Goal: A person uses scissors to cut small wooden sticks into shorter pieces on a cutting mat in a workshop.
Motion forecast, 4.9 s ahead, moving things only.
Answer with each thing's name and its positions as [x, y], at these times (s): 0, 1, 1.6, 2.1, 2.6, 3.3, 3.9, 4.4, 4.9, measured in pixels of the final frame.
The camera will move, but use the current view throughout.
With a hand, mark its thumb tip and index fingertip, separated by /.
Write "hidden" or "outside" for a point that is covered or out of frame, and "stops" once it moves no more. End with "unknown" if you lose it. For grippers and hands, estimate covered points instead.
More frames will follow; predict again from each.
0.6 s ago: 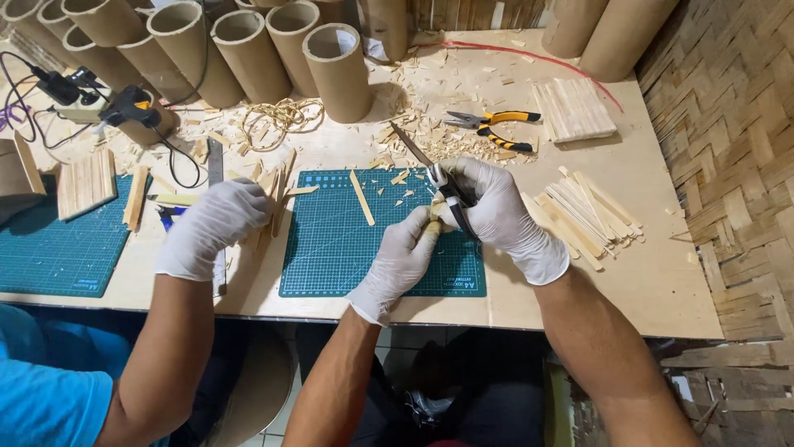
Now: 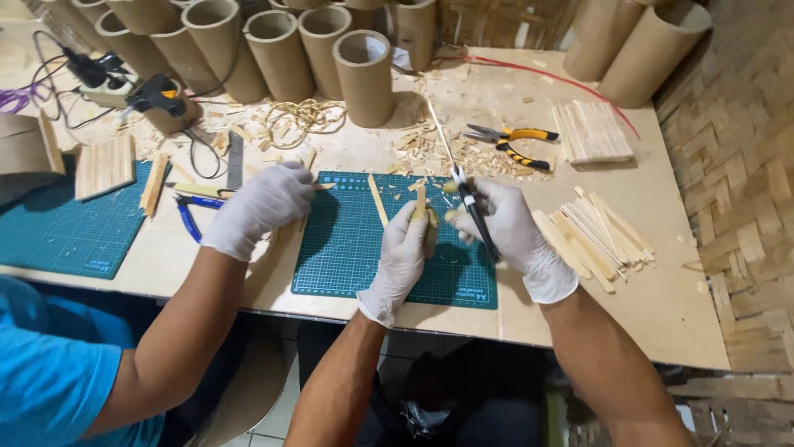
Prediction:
black and white scissors: [460, 181] [428, 211] [426, 214] [425, 211] [425, 212] [448, 192] [540, 178] [532, 184] [552, 169]
small wooden stick: [421, 199] [403, 196] [403, 199] [409, 199] [409, 198] [395, 195] [390, 201] [364, 175] [378, 165]
flat wooden stick: [377, 201] [377, 201] [377, 201] [377, 201] [377, 201] [377, 201] [377, 201] [377, 201] [333, 197]
left hand: [424, 208]/[436, 224] [412, 208]/[418, 220] [410, 208]/[414, 219] [418, 210]/[422, 219] [418, 209]/[419, 219] [408, 205]/[413, 213] [413, 206]/[413, 208] [389, 196]/[367, 194] [343, 208]/[323, 205]
right hand: [447, 221]/[452, 197] [422, 248]/[425, 231] [421, 249]/[425, 237] [417, 245]/[423, 234] [418, 244]/[423, 233] [436, 228]/[451, 202] [558, 198]/[551, 178] [551, 200]/[541, 181] [574, 194]/[563, 173]

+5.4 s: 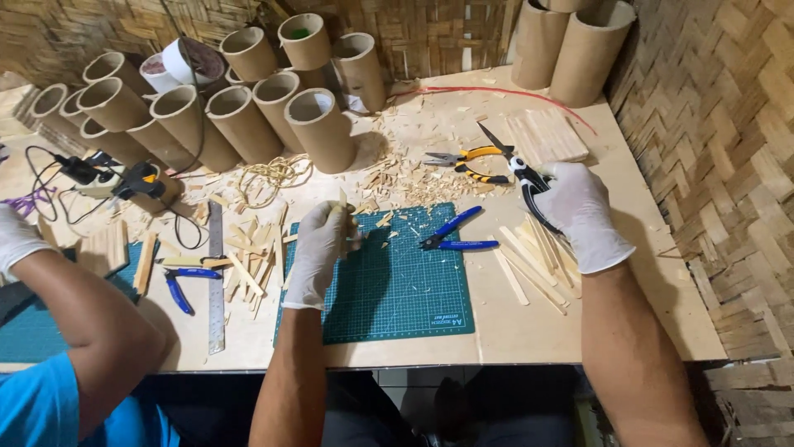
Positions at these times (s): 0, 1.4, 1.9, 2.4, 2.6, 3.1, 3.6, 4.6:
black and white scissors: [519, 168] [544, 129] [411, 177] [413, 184] [411, 182] [409, 188] [395, 202] [394, 198]
small wooden stick: [342, 202] [314, 192] [386, 243] [391, 242] [389, 238] [389, 236] [391, 229] [394, 228]
left hand: [346, 205]/[355, 208] [320, 196]/[317, 185] [396, 234]/[386, 224] [391, 232]/[384, 222] [394, 232]/[387, 219] [394, 236]/[391, 222] [391, 232]/[389, 229] [394, 233]/[392, 242]
right hand: [529, 192]/[531, 173] [513, 173]/[526, 141] [386, 209]/[401, 184] [388, 212]/[403, 190] [390, 210]/[404, 191] [389, 215]/[398, 183] [378, 229]/[390, 190] [381, 224]/[395, 187]

